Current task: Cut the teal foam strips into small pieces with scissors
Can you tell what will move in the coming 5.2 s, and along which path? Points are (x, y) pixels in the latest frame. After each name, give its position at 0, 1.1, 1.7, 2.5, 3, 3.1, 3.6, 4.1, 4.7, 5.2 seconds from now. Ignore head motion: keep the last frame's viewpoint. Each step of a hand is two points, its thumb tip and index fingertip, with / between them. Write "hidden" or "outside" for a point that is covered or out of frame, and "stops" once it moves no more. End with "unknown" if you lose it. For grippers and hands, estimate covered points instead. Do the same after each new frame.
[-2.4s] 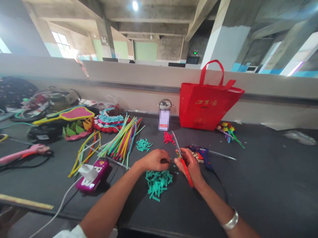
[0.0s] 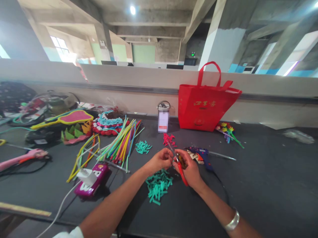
red-handled scissors: (179, 165) (187, 157) (181, 161) (183, 160) (182, 161) stops
small teal foam piece: (173, 159) (178, 157) (175, 161) (169, 154) (174, 159) (174, 159) (175, 161) (175, 161) (175, 163) (176, 164)
left hand: (174, 164)/(172, 157) (176, 174)/(177, 171) (173, 162)/(173, 163) (167, 154)/(166, 156) (173, 160)/(172, 162) (173, 160)/(172, 162) (174, 163)/(174, 164) (174, 162)/(174, 163) (174, 165)/(174, 165) (175, 166)/(174, 166)
right hand: (174, 164)/(175, 152) (181, 156)/(183, 147) (178, 162)/(177, 151) (177, 160)/(179, 151) (176, 161)/(179, 152) stops

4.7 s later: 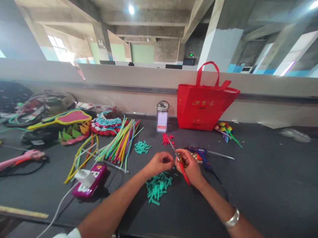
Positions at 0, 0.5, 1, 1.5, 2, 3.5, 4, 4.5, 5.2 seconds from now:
small teal foam piece: (174, 163) (175, 164) (175, 164) (164, 145) (164, 148) (167, 149) (167, 149) (167, 150) (169, 153)
left hand: (173, 165)/(173, 165) (174, 166)/(173, 166) (175, 167)/(173, 166) (165, 149)/(164, 148) (167, 151)/(166, 150) (169, 153)/(168, 153) (169, 153)/(167, 151) (169, 154)/(168, 153) (170, 158)/(169, 156)

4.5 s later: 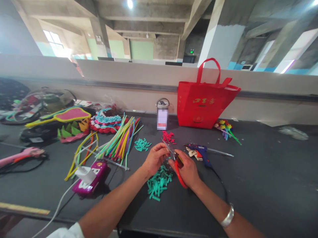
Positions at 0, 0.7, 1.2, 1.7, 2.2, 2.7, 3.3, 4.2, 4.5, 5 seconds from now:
small teal foam piece: (167, 147) (169, 150) (173, 158) (175, 157) (175, 159) (165, 145) stops
left hand: (170, 151)/(168, 150) (170, 155)/(169, 153) (170, 163)/(171, 162) (173, 160)/(174, 159) (174, 163)/(174, 163) (167, 147)/(165, 146) (169, 149)/(167, 148) stops
right hand: (171, 161)/(173, 151) (175, 158)/(177, 150) (177, 161)/(174, 151) (178, 158)/(177, 150) (177, 160)/(176, 151) (175, 161)/(174, 151) stops

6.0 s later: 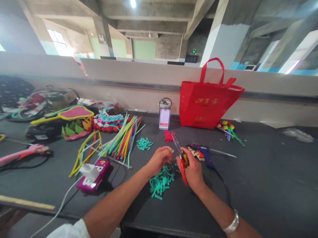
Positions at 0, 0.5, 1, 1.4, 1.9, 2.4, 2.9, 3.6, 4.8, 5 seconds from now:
red-handled scissors: (182, 161) (179, 164) (186, 158) (187, 156) (190, 155) (187, 156) (189, 155) (187, 157) (178, 160) (178, 160)
small teal foam piece: (172, 151) (174, 159) (175, 156) (176, 154) (175, 152) (178, 156) (175, 150) (178, 157) (169, 145) (169, 145)
left hand: (171, 156)/(172, 155) (173, 162)/(172, 162) (172, 156)/(173, 158) (174, 155)/(174, 157) (173, 155)/(173, 156) (178, 158)/(177, 158) (175, 153)/(175, 154) (178, 160)/(177, 160) (170, 146)/(170, 146) (170, 145)/(170, 145)

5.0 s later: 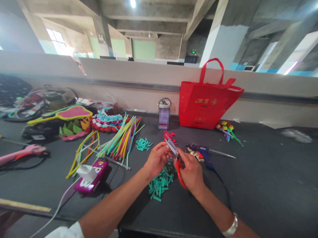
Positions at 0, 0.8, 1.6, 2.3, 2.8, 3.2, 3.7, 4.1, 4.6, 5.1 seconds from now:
red-handled scissors: (177, 161) (177, 161) (177, 162) (178, 162) (177, 163) (177, 164) (177, 164) (177, 162) (186, 158) (189, 157)
small teal foam piece: (168, 145) (169, 147) (170, 147) (173, 149) (171, 150) (172, 150) (172, 150) (172, 150) (173, 151) (178, 159)
left hand: (170, 146)/(170, 146) (170, 147)/(170, 147) (171, 149)/(171, 148) (174, 150)/(173, 149) (173, 151)/(172, 151) (173, 152)/(172, 151) (173, 151)/(172, 152) (173, 153)/(173, 153) (174, 155)/(172, 156) (176, 160)/(177, 161)
right hand: (176, 160)/(177, 149) (175, 160)/(175, 151) (175, 160)/(174, 152) (178, 163)/(176, 153) (177, 164)/(175, 153) (177, 163)/(174, 155) (177, 164)/(175, 155) (177, 163)/(174, 156) (180, 156)/(181, 148) (181, 156)/(182, 147)

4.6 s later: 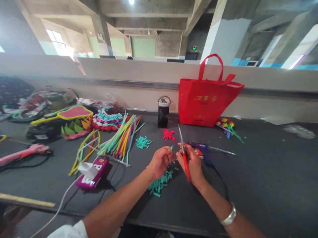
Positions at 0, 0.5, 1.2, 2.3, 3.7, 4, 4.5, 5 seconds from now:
red-handled scissors: (184, 155) (187, 154) (186, 153) (180, 156) (175, 158) stops
small teal foam piece: (171, 148) (176, 156) (177, 155) (165, 140) (166, 145) stops
left hand: (172, 152)/(171, 153) (175, 157)/(175, 158) (174, 157)/(175, 158) (164, 143)/(163, 143) (169, 147)/(168, 147) stops
right hand: (179, 154)/(180, 145) (180, 153)/(180, 144) (180, 152)/(180, 144) (179, 154)/(179, 145) (177, 159)/(175, 147) stops

